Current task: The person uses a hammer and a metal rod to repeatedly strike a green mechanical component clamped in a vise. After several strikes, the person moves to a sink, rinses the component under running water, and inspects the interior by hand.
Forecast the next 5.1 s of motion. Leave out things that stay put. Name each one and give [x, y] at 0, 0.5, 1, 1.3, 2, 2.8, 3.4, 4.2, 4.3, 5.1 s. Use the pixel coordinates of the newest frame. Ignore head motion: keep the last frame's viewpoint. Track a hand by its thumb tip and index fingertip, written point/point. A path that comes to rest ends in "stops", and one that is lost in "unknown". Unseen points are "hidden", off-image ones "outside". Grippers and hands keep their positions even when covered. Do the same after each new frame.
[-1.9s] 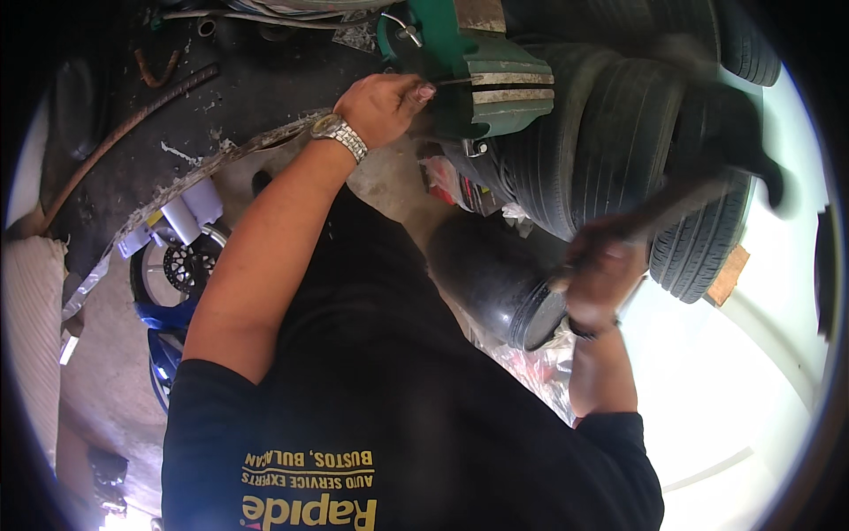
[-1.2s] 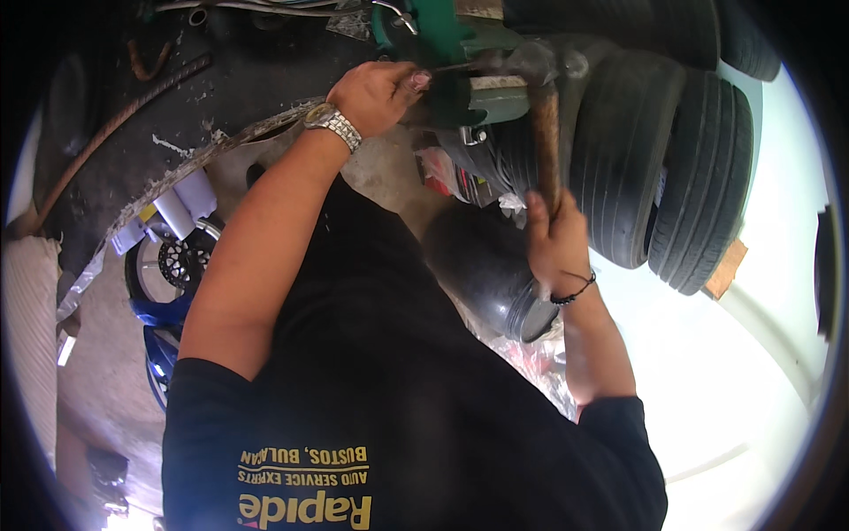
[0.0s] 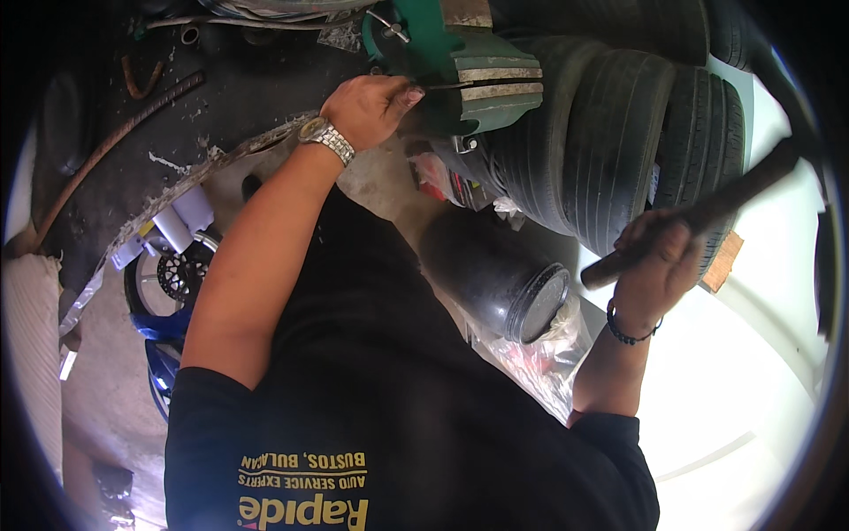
ball-peen hammer with wooden handle: [732, 196] [573, 185] [585, 185] [580, 171] [578, 162] [433, 127] [565, 209] [546, 232] [536, 230] [544, 214]
thin bent metal rod: [438, 86] [427, 75] [446, 102] [442, 95] [457, 110] hidden hidden [376, 136] [401, 141] [422, 133]
left hand: [421, 92]/[408, 94] [416, 93]/[415, 93] [443, 140]/[451, 149] [434, 136]/[451, 152] [435, 156]/[455, 177] [403, 217]/[396, 223] [359, 148]/[394, 128] [370, 138]/[369, 141] [399, 140]/[398, 138] [418, 131]/[400, 137]
right hand: [658, 223]/[652, 214] [558, 248]/[530, 240] [576, 236]/[541, 229] [575, 224]/[540, 218] [578, 219]/[539, 213] [456, 207]/[474, 174] [523, 248]/[537, 237] [533, 261]/[510, 254] [533, 263]/[502, 254] [544, 248]/[519, 240]

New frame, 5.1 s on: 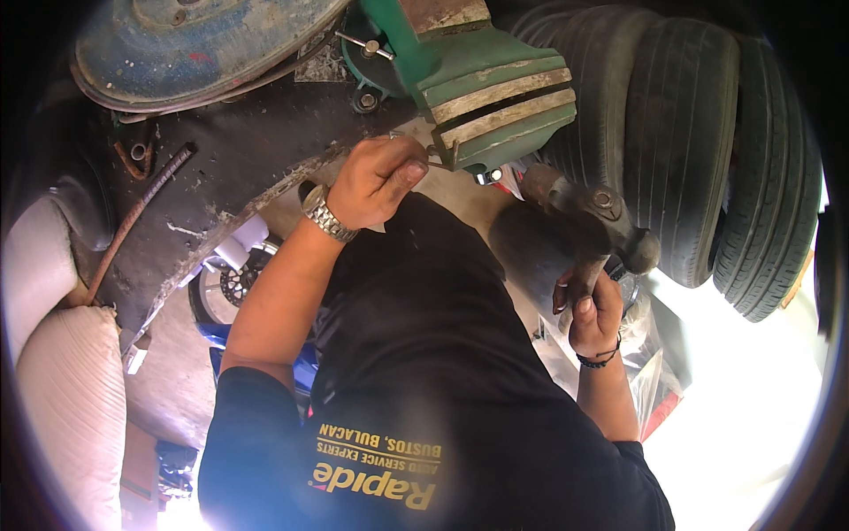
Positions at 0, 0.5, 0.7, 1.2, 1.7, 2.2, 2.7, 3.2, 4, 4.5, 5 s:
ball-peen hammer with wooden handle: [589, 252] [596, 230] [591, 222] [604, 217] [583, 205] [678, 226] [675, 226] [704, 258] [702, 193] [789, 283] [630, 178]
thin bent metal rod: [435, 165] [451, 160] [455, 161] [464, 144] [463, 143] [462, 142] [471, 140] [476, 150] [480, 143] [475, 139] [477, 147]
left hand: [423, 169]/[414, 169] [441, 160]/[424, 159] [446, 161]/[424, 161] [447, 149]/[436, 156] [443, 153]/[430, 159] [441, 143]/[425, 149] [447, 146]/[429, 152] [448, 147]/[429, 154] [455, 150]/[435, 156] [447, 145]/[432, 149] [447, 149]/[427, 155]
right hand: [581, 302]/[561, 279] [584, 286]/[573, 261] [587, 279]/[573, 262] [593, 284]/[578, 266] [575, 264]/[563, 272] [640, 303]/[604, 271] [623, 290]/[610, 269] [657, 352]/[628, 298] [679, 277]/[655, 264] [699, 316]/[664, 267] [636, 252]/[634, 252]

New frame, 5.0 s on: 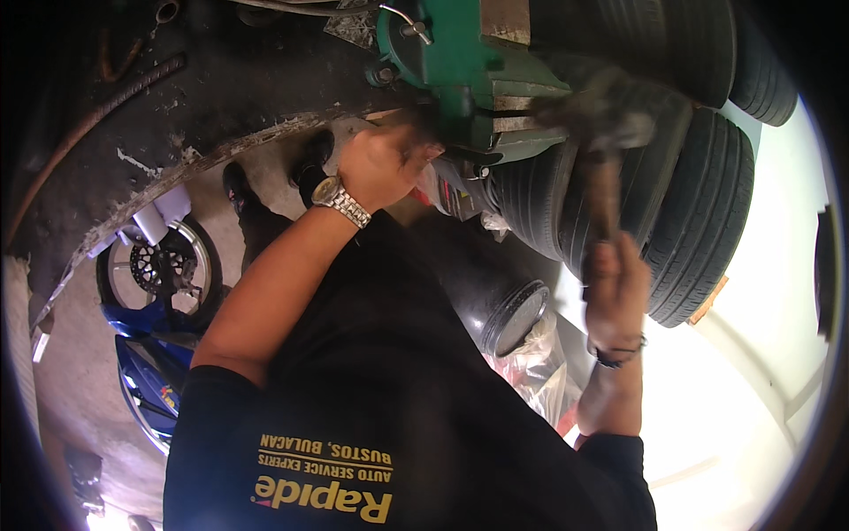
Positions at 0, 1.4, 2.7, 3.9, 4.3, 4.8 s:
ball-peen hammer with wooden handle: [602, 192] [641, 203] [615, 205] [577, 199] [724, 266] [666, 242]
thin bent metal rod: [462, 146] [465, 140] [463, 136] [464, 141] [451, 170] [461, 343]
left hand: [435, 141]/[409, 144] [441, 137]/[416, 140] [436, 140]/[418, 135] [427, 143]/[405, 146] [438, 170]/[398, 157] [421, 335]/[334, 325]
right hand: [605, 246]/[594, 251] [617, 263]/[597, 264] [616, 255]/[597, 253] [604, 250]/[594, 251] [685, 305]/[639, 262] [573, 355]/[553, 323]

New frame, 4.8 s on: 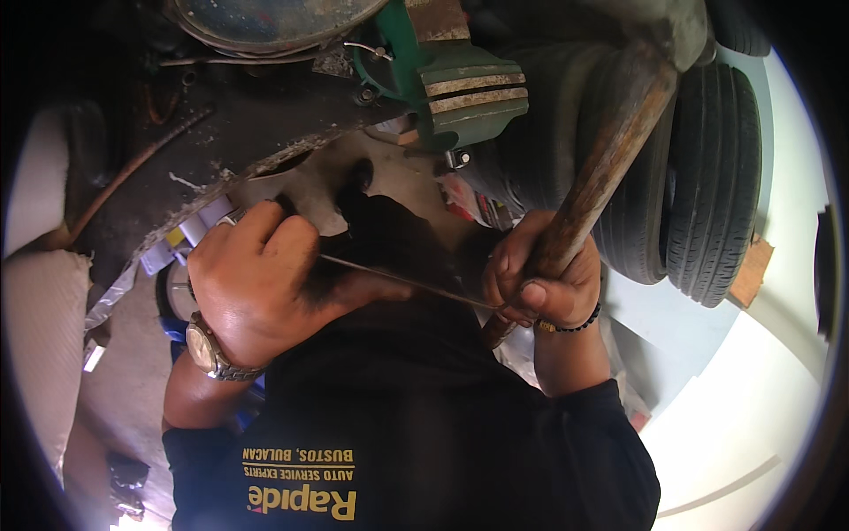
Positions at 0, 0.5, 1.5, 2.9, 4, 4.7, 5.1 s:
ball-peen hammer with wooden handle: [610, 159] [584, 224] [606, 183] [566, 183] [545, 141] [550, 144] [522, 133]
thin bent metal rod: [405, 281] [363, 357] [349, 338] [309, 291] [402, 144] hidden hidden
left hand: [383, 284]/[298, 260] [331, 345]/[234, 323] [279, 335]/[242, 326] [217, 323]/[212, 320] [306, 182]/[319, 152] [458, 63]/[467, 47] [436, 60]/[428, 45]
right hand: [531, 297]/[508, 267] [476, 402]/[461, 356] [456, 338]/[462, 301] [523, 246]/[512, 229] [506, 212]/[515, 192] [546, 212]/[547, 184] [548, 212]/[536, 181]

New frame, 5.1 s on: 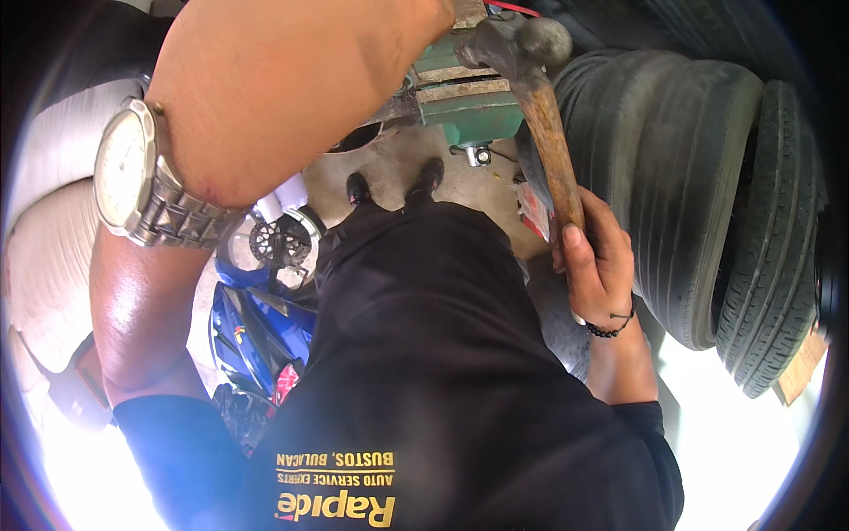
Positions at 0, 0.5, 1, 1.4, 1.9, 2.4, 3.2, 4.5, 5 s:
ball-peen hammer with wooden handle: [547, 133] [568, 183] [596, 205] [598, 209] [604, 202] [602, 192] [706, 134] [615, 102] [789, 139]
thin bent metal rod: hidden [392, 120] [419, 129] [419, 113] [438, 106] [449, 105] [465, 105] [470, 105] [472, 112]
left hand: [375, 46]/[377, 32] [362, 152]/[373, 140] [389, 140]/[403, 115] [392, 130]/[403, 109] [432, 129]/[417, 115] [433, 128]/[418, 107] [422, 126]/[419, 114] [432, 124]/[419, 118] unknown
right hand: [564, 229]/[562, 193] [541, 272]/[557, 240] [558, 280]/[575, 249] [564, 285]/[577, 255] [575, 282]/[585, 248] [576, 275]/[587, 237] [609, 238]/[606, 207] [617, 197]/[626, 202] [648, 216]/[656, 185]

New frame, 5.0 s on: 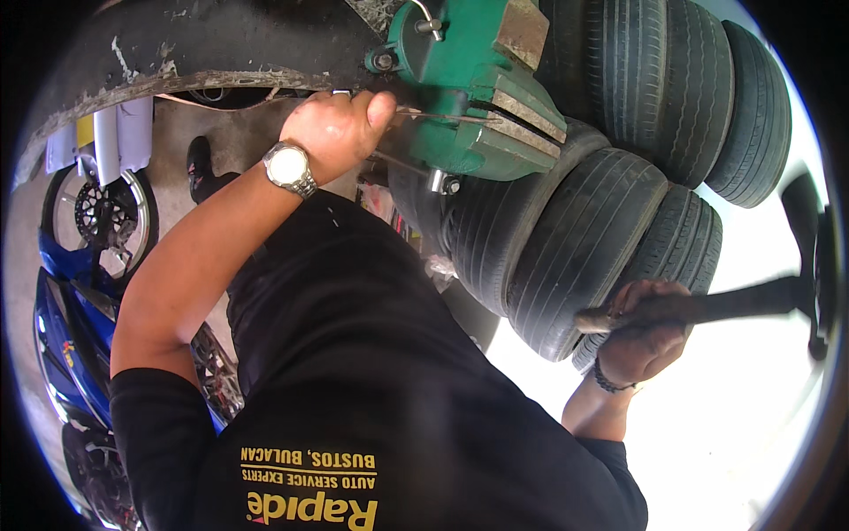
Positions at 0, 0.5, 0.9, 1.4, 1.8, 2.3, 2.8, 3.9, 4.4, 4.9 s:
ball-peen hammer with wooden handle: [736, 304] [729, 310] [621, 217] [615, 204] [585, 207] [667, 273] [579, 218] [651, 217] [572, 214] [720, 301]
thin bent metal rod: [435, 124] [432, 132] [435, 110] [450, 120] [448, 115] [450, 116] [449, 122] stops
right hand: [642, 309]/[628, 277] [644, 310]/[629, 283] [546, 275]/[550, 281] [553, 258]/[564, 262] [556, 255]/[567, 267] [556, 278]/[567, 280] [536, 273]/[543, 278] [565, 263]/[572, 269] [563, 271]/[565, 272] [590, 260]/[593, 260]

